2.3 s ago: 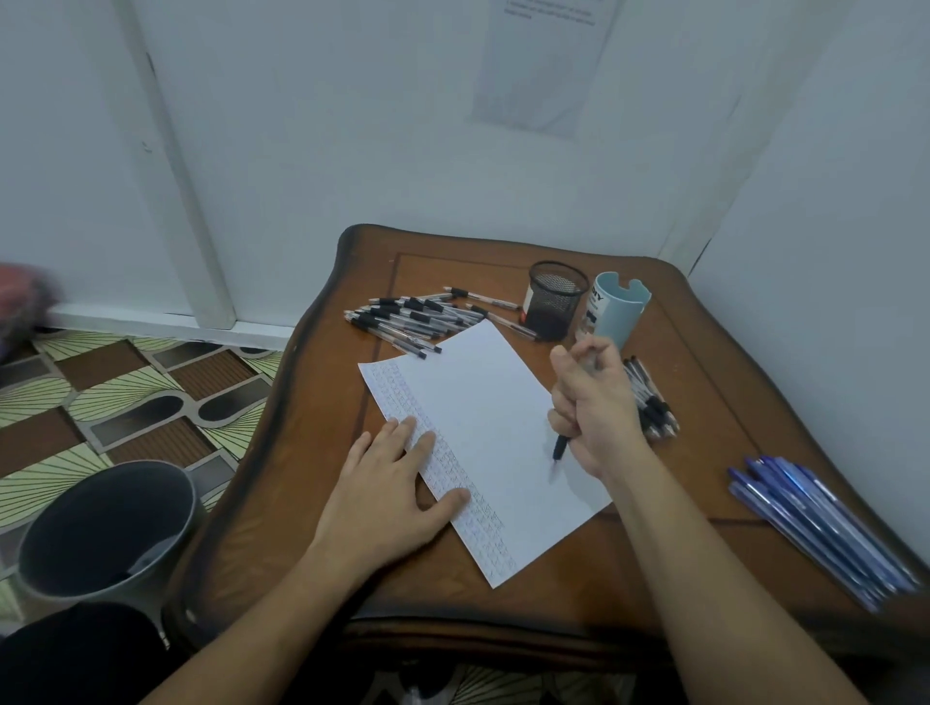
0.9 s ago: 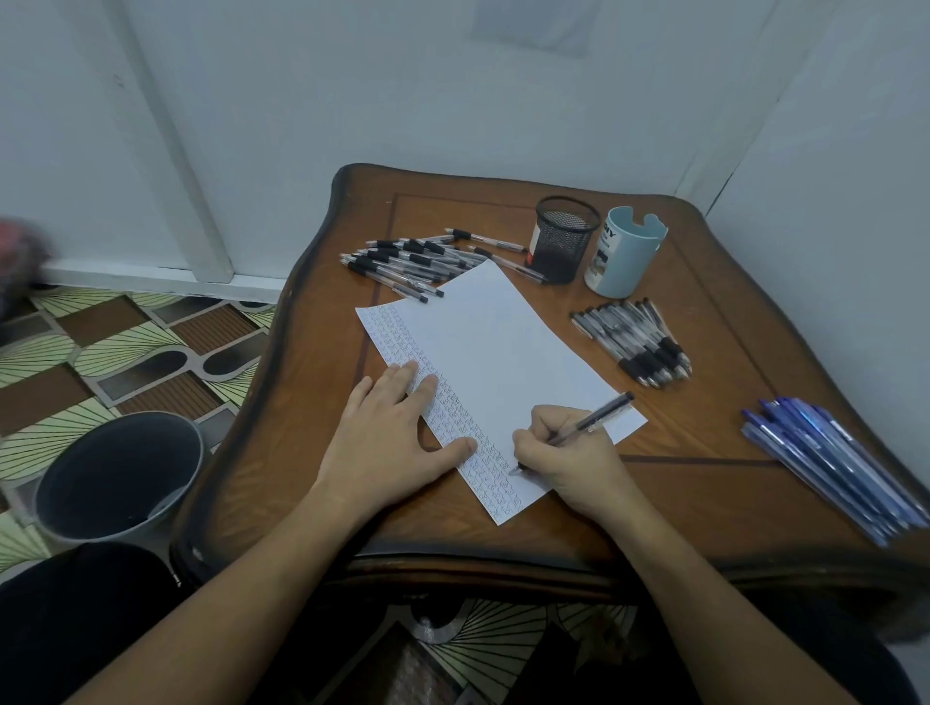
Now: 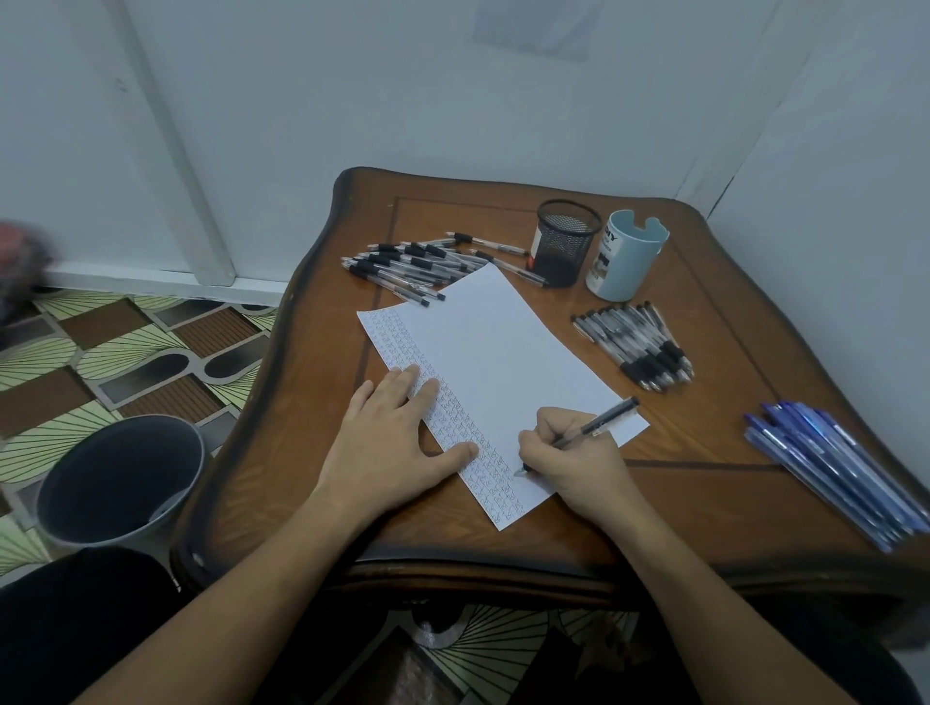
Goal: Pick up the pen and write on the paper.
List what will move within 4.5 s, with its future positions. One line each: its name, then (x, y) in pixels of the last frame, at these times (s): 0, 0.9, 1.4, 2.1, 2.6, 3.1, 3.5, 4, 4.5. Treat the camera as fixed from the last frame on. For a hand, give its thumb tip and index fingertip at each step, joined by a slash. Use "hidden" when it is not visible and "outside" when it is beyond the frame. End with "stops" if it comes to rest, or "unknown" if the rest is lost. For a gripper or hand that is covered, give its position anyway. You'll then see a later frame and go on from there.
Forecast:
clear pen with black grip: (581, 433) (593, 403) (617, 351) (667, 333) stops
clear pen with black grip: hidden hidden hidden hidden (407, 286) (518, 268) (574, 363) (591, 389) (590, 432)
right hand: (520, 436)/(562, 458) (604, 358)/(568, 400) (616, 342)/(602, 332) (660, 302)/(658, 298) (431, 293)/(428, 289) (554, 243)/(551, 248) (560, 283)/(560, 286) (608, 356)/(556, 379) (521, 433)/(558, 457)

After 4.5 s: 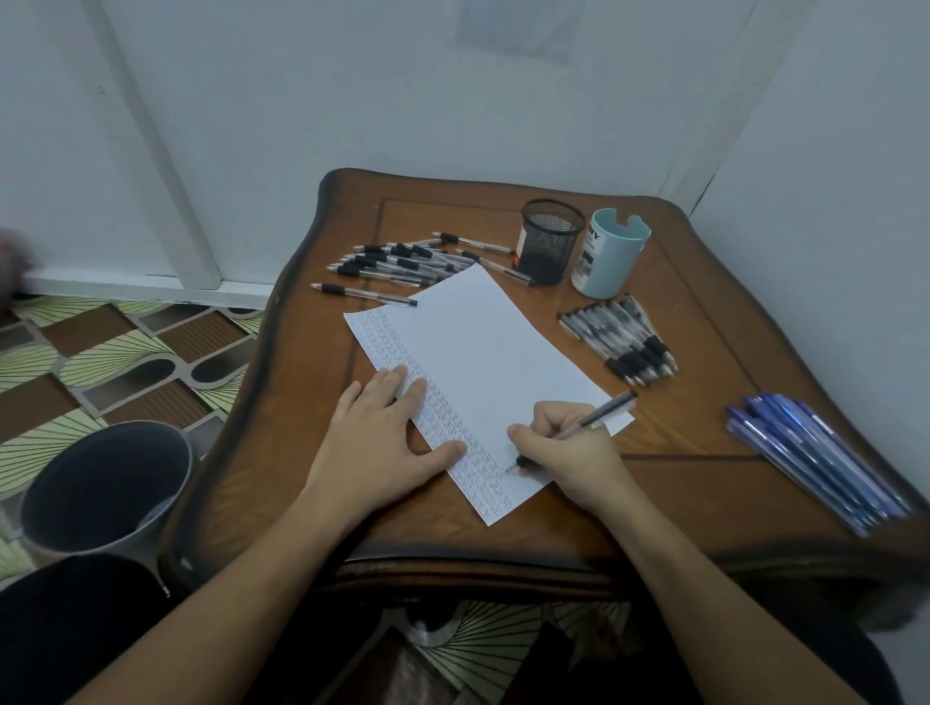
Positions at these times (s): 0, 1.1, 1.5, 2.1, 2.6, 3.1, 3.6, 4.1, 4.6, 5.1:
clear pen with black grip: (575, 427) (569, 432) (572, 432) (577, 429) (579, 404) (611, 323) (666, 335) stops
clear pen with black grip: (365, 294) (365, 294) (365, 294) (365, 294) (365, 294) (365, 294) (365, 294) (365, 294) (426, 277) (569, 347)
right hand: (508, 430)/(545, 453) (512, 443)/(552, 459) (516, 442)/(554, 459) (519, 442)/(554, 458) (591, 351)/(557, 376) (608, 319)/(596, 302) (663, 324)/(656, 330) (454, 299)/(448, 291) (448, 275)/(453, 269) (552, 285)/(563, 287)

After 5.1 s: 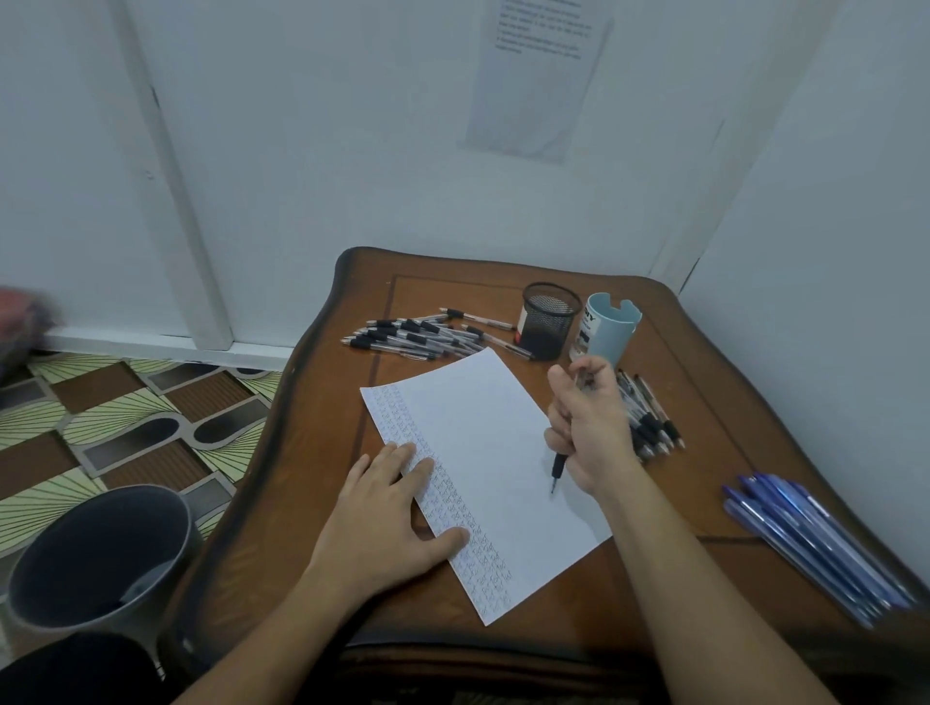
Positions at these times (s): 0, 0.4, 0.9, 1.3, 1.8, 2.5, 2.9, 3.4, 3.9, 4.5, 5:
white sheet of paper with writing: (491, 472) (497, 499) (497, 489) (493, 485) stops
clear pen with black grip: (568, 429) (575, 442) (568, 518) (576, 551) (581, 555) (583, 553) (587, 550) (582, 553) (586, 551) (600, 522) (607, 445)
left hand: (472, 527)/(438, 447) (469, 529)/(446, 477) (462, 526)/(434, 460) (470, 534)/(438, 457) (478, 553)/(439, 452) stops
right hand: (551, 369)/(562, 372) (606, 413)/(545, 434) (502, 495)/(513, 522) (509, 548)/(553, 576) (525, 553)/(564, 579) (527, 546)/(567, 573) (535, 545)/(572, 572) (528, 547)/(571, 573) (536, 543)/(574, 572) (612, 465)/(576, 490) (601, 433)/(584, 415)

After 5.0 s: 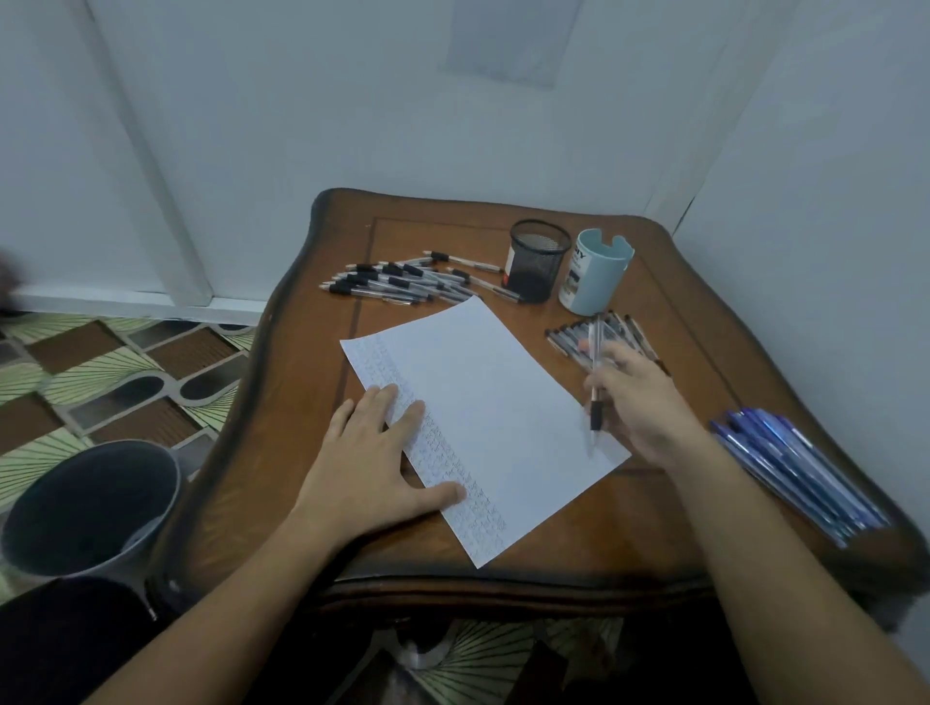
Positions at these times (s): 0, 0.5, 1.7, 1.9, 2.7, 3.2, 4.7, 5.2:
white sheet of paper with writing: (478, 422) (478, 422) (478, 422) (478, 422) (468, 401) stops
clear pen with black grip: (596, 378) (652, 349) hidden hidden hidden hidden hidden hidden
clear pen with black grip: hidden hidden (469, 244) (535, 223) (556, 377) (560, 437) (568, 455) (569, 457)
left hand: (463, 481)/(423, 390) (465, 474)/(426, 383) (461, 470)/(423, 376) (462, 471)/(427, 379) (452, 450)/(420, 380) stops
right hand: (590, 368)/(573, 350) (644, 336)/(642, 342) (488, 242)/(489, 242) (564, 229)/(554, 237) (541, 316)/(534, 312) (518, 404)/(516, 441) (514, 466)/(549, 482) (517, 467)/(552, 481)

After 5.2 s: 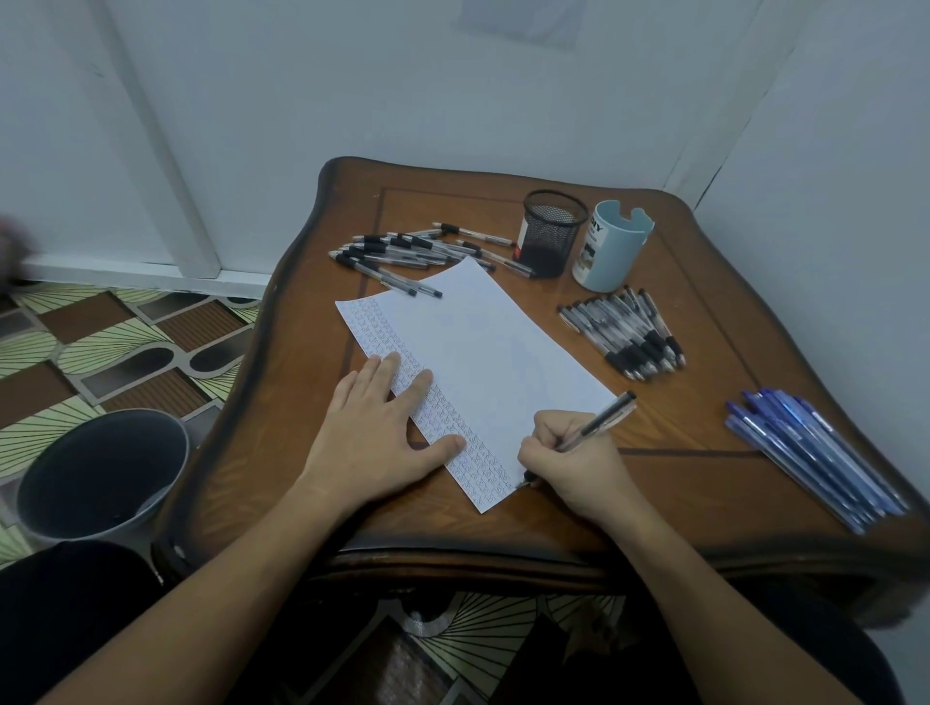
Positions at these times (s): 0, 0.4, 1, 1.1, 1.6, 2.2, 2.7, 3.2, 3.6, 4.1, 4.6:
white sheet of paper with writing: (477, 378) (477, 378) (477, 378) (477, 378) (477, 378) (473, 377) (481, 413) (514, 458) (519, 465) (532, 455) (531, 444)
clear pen with black grip: (578, 438) (593, 426) (575, 397) (572, 381) (665, 325) hidden hidden hidden hidden hidden hidden
clear pen with black grip: (398, 279) (398, 279) (398, 279) (398, 279) (398, 279) (398, 279) (436, 274) (523, 308) (495, 280) (494, 314) (476, 305)
left hand: (461, 434)/(432, 364) (463, 433)/(433, 363) (461, 433)/(432, 361) (461, 433)/(432, 361) (462, 429)/(435, 356) (428, 394)/(418, 360) (448, 426)/(425, 365) (452, 426)/(422, 357) (437, 416)/(421, 355) (437, 412)/(419, 354) (433, 409)/(417, 353)
right hand: (525, 447)/(561, 462) (529, 421)/(561, 448) (567, 368)/(552, 369) (567, 366)/(556, 352) (661, 309)/(656, 313) (471, 282)/(464, 277) (463, 274)/(465, 276) (529, 242)/(525, 234) (537, 246)/(478, 270) (443, 296)/(452, 316) (435, 317)/(452, 328)

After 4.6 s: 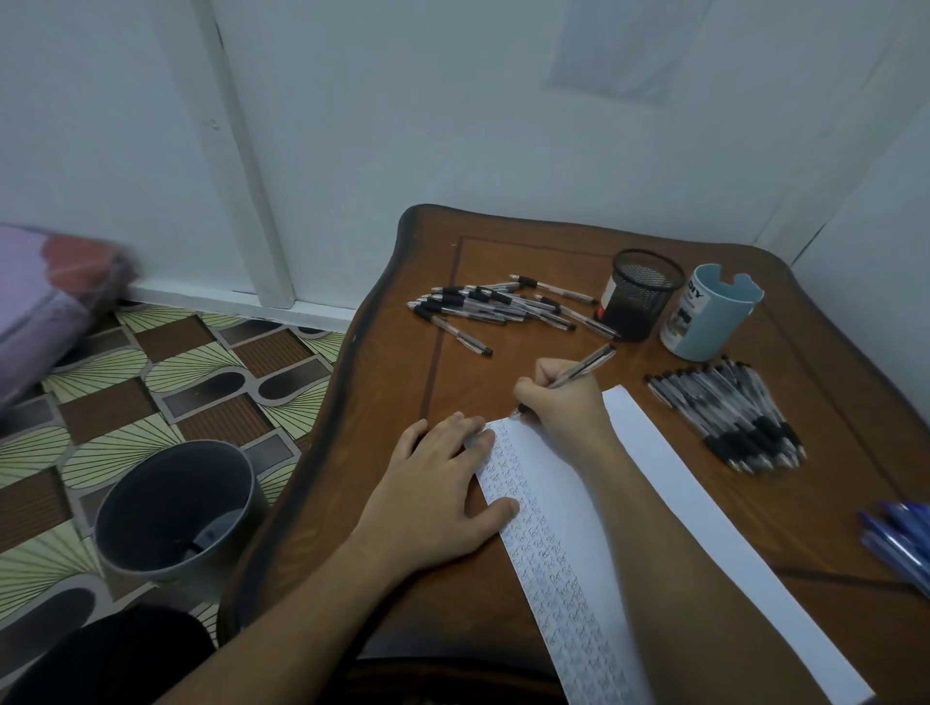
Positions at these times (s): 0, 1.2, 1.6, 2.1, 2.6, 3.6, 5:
clear pen with black grip: (567, 378) (571, 379) (572, 380) (586, 378) (599, 370) (683, 430) (683, 430)
clear pen with black grip: (450, 329) (450, 329) (450, 329) (450, 329) (450, 329) (450, 329) (594, 382)
right hand: (517, 383)/(536, 398) (519, 387)/(543, 401) (521, 387)/(546, 402) (535, 369)/(548, 388) (606, 333)/(587, 339) (511, 350)/(510, 345) (551, 354)/(556, 375)

